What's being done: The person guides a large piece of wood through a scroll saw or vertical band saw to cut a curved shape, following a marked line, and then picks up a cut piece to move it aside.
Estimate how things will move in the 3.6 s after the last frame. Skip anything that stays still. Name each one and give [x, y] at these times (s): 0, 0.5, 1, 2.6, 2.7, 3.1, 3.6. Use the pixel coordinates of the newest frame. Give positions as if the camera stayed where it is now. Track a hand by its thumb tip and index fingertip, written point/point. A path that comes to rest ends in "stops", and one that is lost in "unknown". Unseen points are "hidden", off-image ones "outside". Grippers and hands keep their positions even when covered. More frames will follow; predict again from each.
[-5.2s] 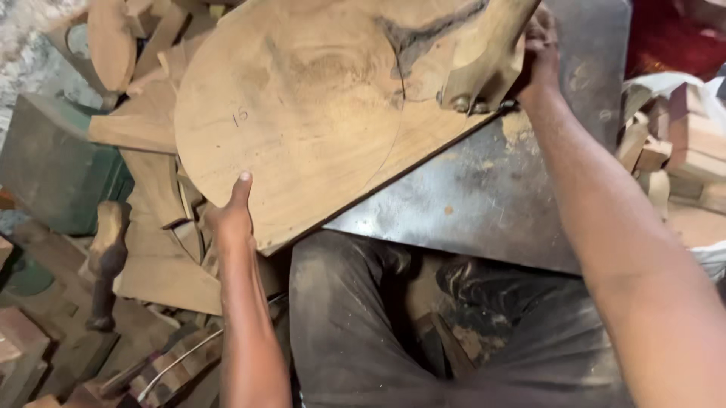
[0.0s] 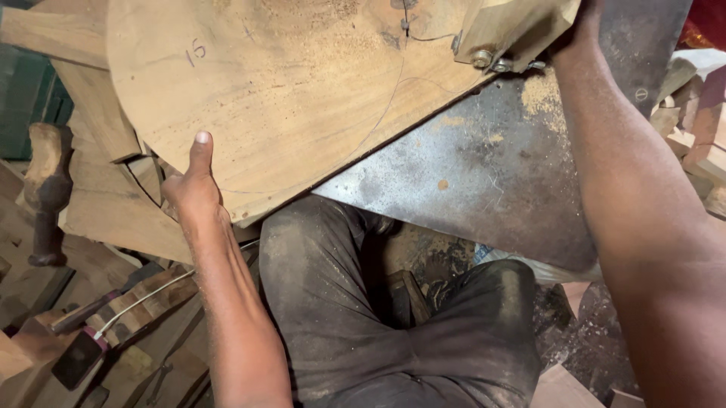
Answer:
round wooden board marked 15: [272, 74] [273, 77] [270, 78] [268, 99] [266, 99] [251, 89] [252, 91]
left hand: [204, 136]/[191, 136] [205, 136]/[194, 134] [209, 148]/[198, 146] [214, 178]/[216, 178] [214, 179]/[215, 180] stops

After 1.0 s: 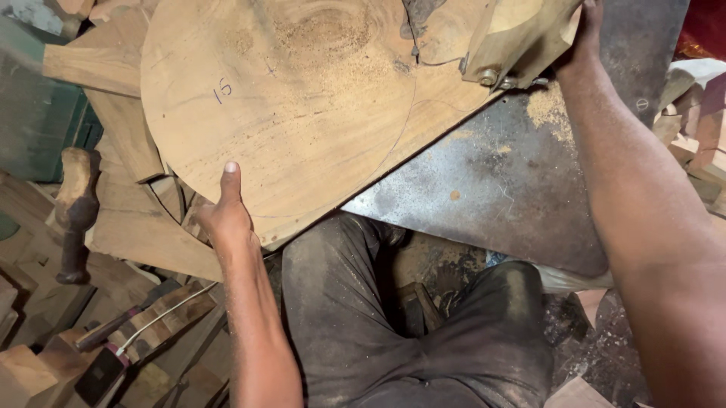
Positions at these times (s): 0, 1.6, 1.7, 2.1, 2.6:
round wooden board marked 15: [289, 100] [287, 119] [285, 119] [273, 111] [274, 112]
left hand: [233, 166]/[222, 164] [237, 194]/[239, 194] [238, 195]/[237, 196] stops

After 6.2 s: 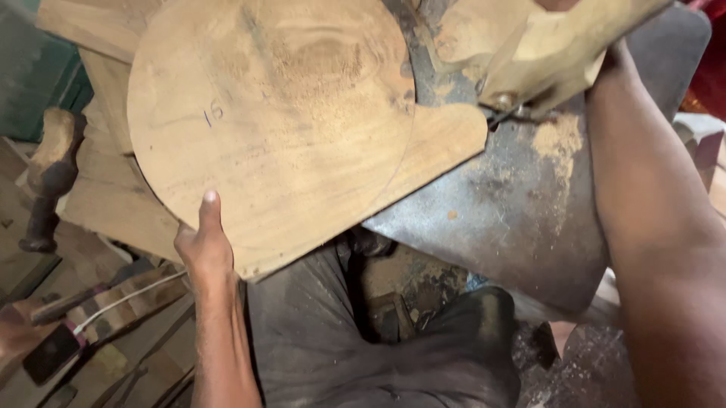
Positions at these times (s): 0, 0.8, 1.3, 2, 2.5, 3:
round wooden board marked 15: [278, 125] [277, 112] [274, 114] [278, 111] [283, 117] [298, 138]
irregular wood offcut with bark: [482, 28] outside [632, 41] outside outside outside
left hand: [215, 196]/[206, 195] [211, 193]/[200, 188] [210, 190]/[202, 189] [213, 180]/[210, 180] [195, 152]/[198, 143] [210, 184]/[209, 164]
right hand: outside [680, 0]/outside outside unknown

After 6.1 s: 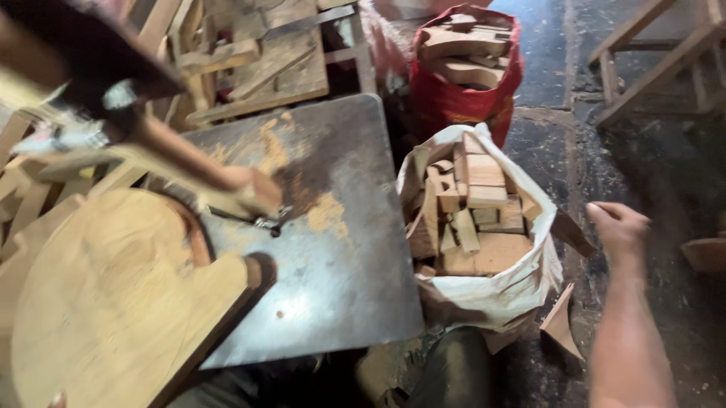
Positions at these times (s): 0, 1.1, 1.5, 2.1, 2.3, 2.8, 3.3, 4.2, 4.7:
right hand: [592, 208]/[598, 205] [171, 315]/[168, 280] [183, 313]/[179, 275] [181, 296]/[181, 259] [179, 291]/[180, 254] [188, 287]/[189, 248] [190, 285]/[189, 247] [188, 294]/[188, 256] [190, 296]/[189, 250]

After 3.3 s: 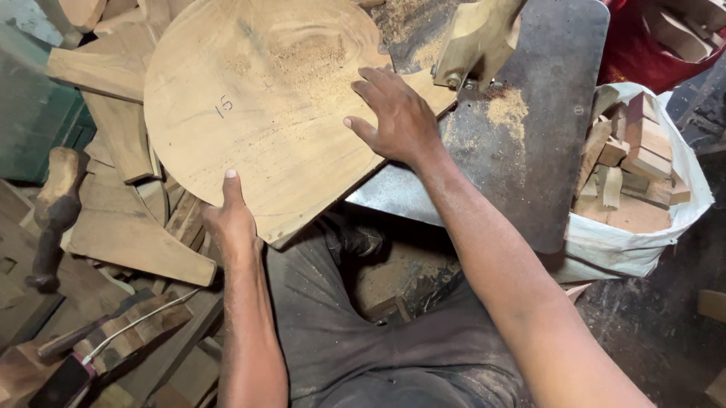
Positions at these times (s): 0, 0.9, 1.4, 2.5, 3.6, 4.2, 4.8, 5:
round wooden board marked 15: [272, 113] [271, 117] [275, 119] [267, 119] [267, 124] [267, 132] [274, 147] [273, 147]
left hand: [232, 174]/[227, 172] [232, 182]/[230, 181] [235, 191]/[232, 191] [173, 146]/[190, 137] [174, 162]/[191, 151] [176, 172]/[193, 163] [181, 196]/[200, 185] [181, 196]/[201, 186]
right hand: [348, 122]/[358, 84] [347, 129]/[357, 92] [347, 132]/[358, 86] [348, 113]/[359, 82] [348, 123]/[356, 91] [348, 129]/[357, 95] [350, 139]/[358, 104] [349, 141]/[357, 103]

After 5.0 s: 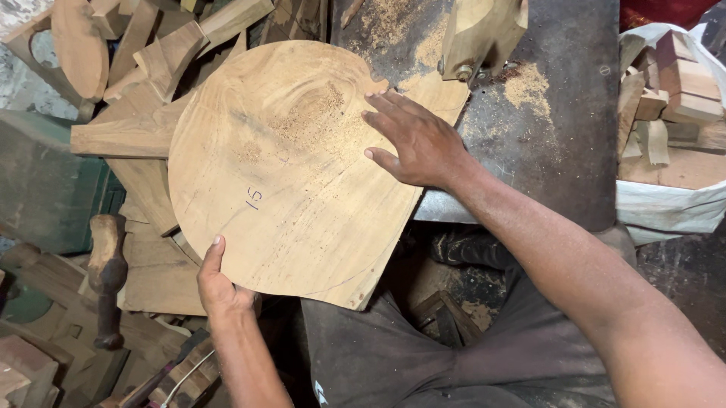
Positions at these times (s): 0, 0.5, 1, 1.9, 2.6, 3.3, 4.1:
round wooden board marked 15: [295, 173] [303, 189] [311, 199] stops
left hand: [218, 239]/[234, 224] [233, 267]/[245, 249] [245, 285]/[256, 265] [248, 289]/[255, 269] [251, 290]/[256, 269] [197, 274]/[207, 265] [220, 201]/[211, 200]
right hand: [369, 152]/[369, 112] [377, 163]/[371, 123] [382, 171]/[373, 130] [379, 153]/[369, 122] [380, 161]/[373, 122] [379, 169]/[376, 124] [380, 166]/[378, 133]

